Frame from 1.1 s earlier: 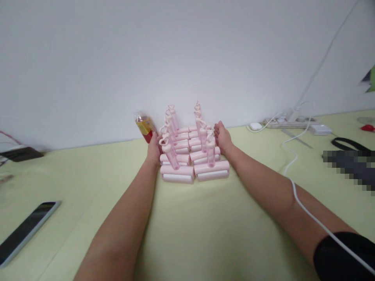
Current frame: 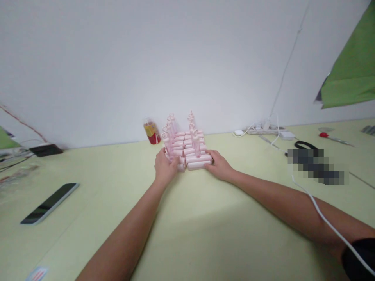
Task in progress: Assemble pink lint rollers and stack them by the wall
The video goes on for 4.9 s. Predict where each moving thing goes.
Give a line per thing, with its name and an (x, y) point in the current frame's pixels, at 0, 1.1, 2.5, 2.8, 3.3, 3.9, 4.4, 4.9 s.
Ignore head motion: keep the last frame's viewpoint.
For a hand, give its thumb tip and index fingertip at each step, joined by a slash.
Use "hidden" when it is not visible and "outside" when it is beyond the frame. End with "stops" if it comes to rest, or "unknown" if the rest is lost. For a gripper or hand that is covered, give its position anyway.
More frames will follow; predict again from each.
pink lint roller frame: (199, 159) (210, 171) (203, 171) (218, 173) (217, 203) (219, 206) (216, 199) (216, 197)
translucent roller cover: (199, 165) (216, 179) (227, 153) (235, 151) stops
white adhesive roll: (199, 165) (215, 178) (211, 173) (228, 175) (224, 194) (220, 194) (216, 188) (217, 183)
clear pink roller handle: (196, 145) (193, 163) (186, 165) (198, 169) (195, 219) (210, 239) (207, 232) (209, 231)
left hand: (178, 157)/(171, 149) (209, 171)/(209, 170) (202, 169)/(202, 168) (202, 167)/(202, 164) (209, 174)/(209, 176) (215, 178)/(206, 185) (214, 176)/(206, 181) (211, 168)/(206, 180)
right hand: (206, 164)/(204, 152) (224, 172)/(226, 157) (229, 158)/(225, 150) (223, 181)/(219, 173) (224, 196)/(215, 195) (220, 202)/(213, 191) (218, 193)/(211, 186) (218, 188)/(213, 183)

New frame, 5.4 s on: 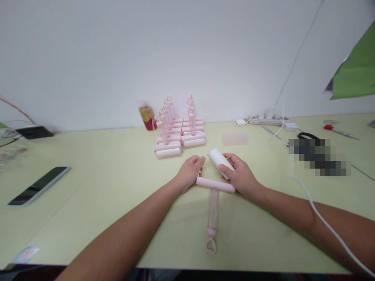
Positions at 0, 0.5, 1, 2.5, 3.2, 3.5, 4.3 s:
white adhesive roll: (221, 162) (219, 163) (214, 163) (214, 162) (213, 162) (219, 156) (253, 135)
round pink end cap: hidden hidden (230, 164) (230, 163) (234, 178) stops
round pink end cap: hidden hidden (199, 162) (195, 160) (195, 166) (198, 174) hidden
left hand: (206, 157)/(201, 167) (202, 161)/(201, 160) (202, 158)/(202, 159) (203, 164)/(192, 158) (204, 169)/(200, 167) (202, 164)/(201, 166) (199, 166)/(200, 165)
right hand: (220, 166)/(220, 158) (222, 168)/(222, 159) (227, 160)/(223, 157) (227, 162)/(237, 166) (224, 163)/(225, 167) (230, 155)/(230, 160) (255, 130)/(254, 127)

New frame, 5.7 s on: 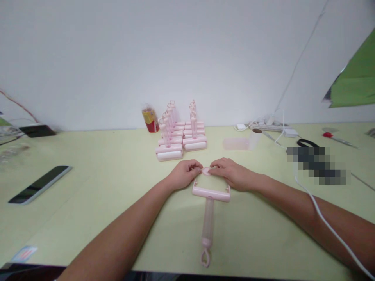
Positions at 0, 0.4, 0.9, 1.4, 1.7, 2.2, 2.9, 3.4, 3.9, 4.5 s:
pink lint roller frame: (211, 194) (211, 194) (211, 194) (213, 195) (213, 194) (207, 179) (202, 178) (205, 179) (205, 176) (203, 179)
clear pink roller handle: (207, 228) (207, 228) (207, 228) (208, 228) (208, 228) (224, 204) (224, 187) (223, 181) (221, 179) (222, 169)
round pink end cap: (206, 170) (221, 161) (231, 159) (233, 158) stops
left hand: (201, 171)/(202, 172) (201, 171)/(202, 172) (205, 173)/(207, 174) (222, 200)/(216, 195) (221, 199)/(214, 196) (213, 177)/(203, 184) (210, 173)/(202, 179) (209, 175)/(208, 176) (211, 180)/(216, 173) (203, 179)/(211, 175)
right hand: (220, 176)/(208, 174) (231, 165)/(223, 164) (232, 160)/(234, 162) (232, 160)/(234, 160) (232, 160)/(233, 158) (231, 161)/(233, 161) (220, 179)/(220, 178) (221, 186)/(218, 181) (219, 183)/(217, 181) (225, 176)/(222, 174)

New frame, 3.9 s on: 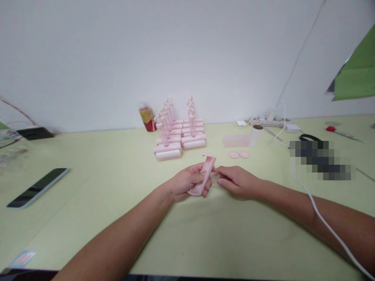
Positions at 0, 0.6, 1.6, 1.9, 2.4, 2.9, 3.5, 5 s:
pink lint roller frame: (204, 176) (201, 180) (217, 156) (235, 142) (237, 147) stops
clear pink roller handle: (220, 178) (221, 168) (224, 181) (224, 181) (224, 181) (224, 181) (225, 180) (223, 173)
left hand: (210, 180)/(215, 172) (201, 180)/(209, 175) (208, 169)/(203, 155) (204, 169)/(203, 161) (207, 174)/(208, 173) (208, 176)/(209, 177) (213, 184)/(212, 177) (219, 180)/(214, 179)
right hand: (218, 183)/(217, 180) (225, 176)/(222, 173) (234, 158)/(229, 153) (247, 146)/(246, 145) (249, 151)/(250, 152) (250, 151)/(252, 155) (248, 152)/(251, 155) (225, 170)/(235, 180)

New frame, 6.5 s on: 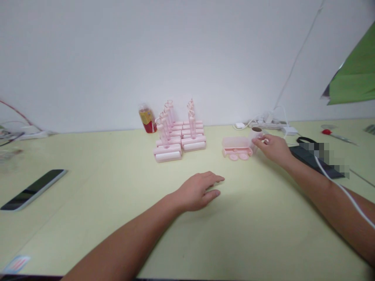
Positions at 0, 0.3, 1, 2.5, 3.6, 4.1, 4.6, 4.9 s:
pink lint roller: (194, 142) (194, 142) (194, 142) (200, 141) (169, 141) (177, 146) (211, 167) (220, 169)
translucent roller cover: (195, 146) (195, 146) (195, 146) (200, 145) (199, 136) (202, 145) stops
left hand: (219, 193)/(224, 182) (219, 193)/(223, 181) (219, 191)/(222, 183) (197, 132)/(195, 133) (163, 143)/(166, 144) (171, 147)/(174, 146) (202, 165)/(202, 163) (177, 149)/(182, 151)
right hand: (255, 141)/(259, 143) (274, 134)/(269, 138) (260, 145)/(260, 144) (234, 168)/(231, 168) (206, 142)/(204, 132) (204, 149)/(203, 143) (208, 178)/(205, 169) (219, 175)/(216, 170)

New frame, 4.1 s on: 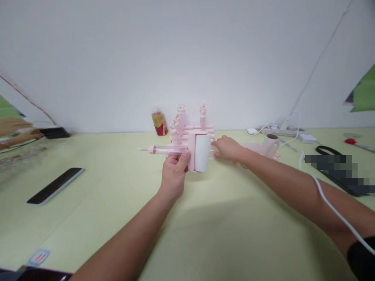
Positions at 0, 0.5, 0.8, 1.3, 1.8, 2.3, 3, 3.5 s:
pink lint roller: (197, 151) (231, 174) (238, 177) (234, 201) (233, 196) (234, 194) (236, 195) (236, 198)
bunch of pink lint rollers: (176, 140) (176, 140) (176, 140) (176, 140) (176, 140) (179, 147) stops
left hand: (189, 151)/(191, 150) (221, 172)/(219, 169) (194, 153)/(197, 155) (225, 181)/(220, 181) (215, 172)/(213, 173) (197, 154)/(197, 153) (222, 173)/(217, 178) (222, 178)/(216, 186)
right hand: (217, 154)/(215, 148) (226, 186)/(221, 176) (235, 182)/(231, 177) (235, 207)/(227, 200) (233, 196)/(226, 191) (235, 198)/(227, 190) stops

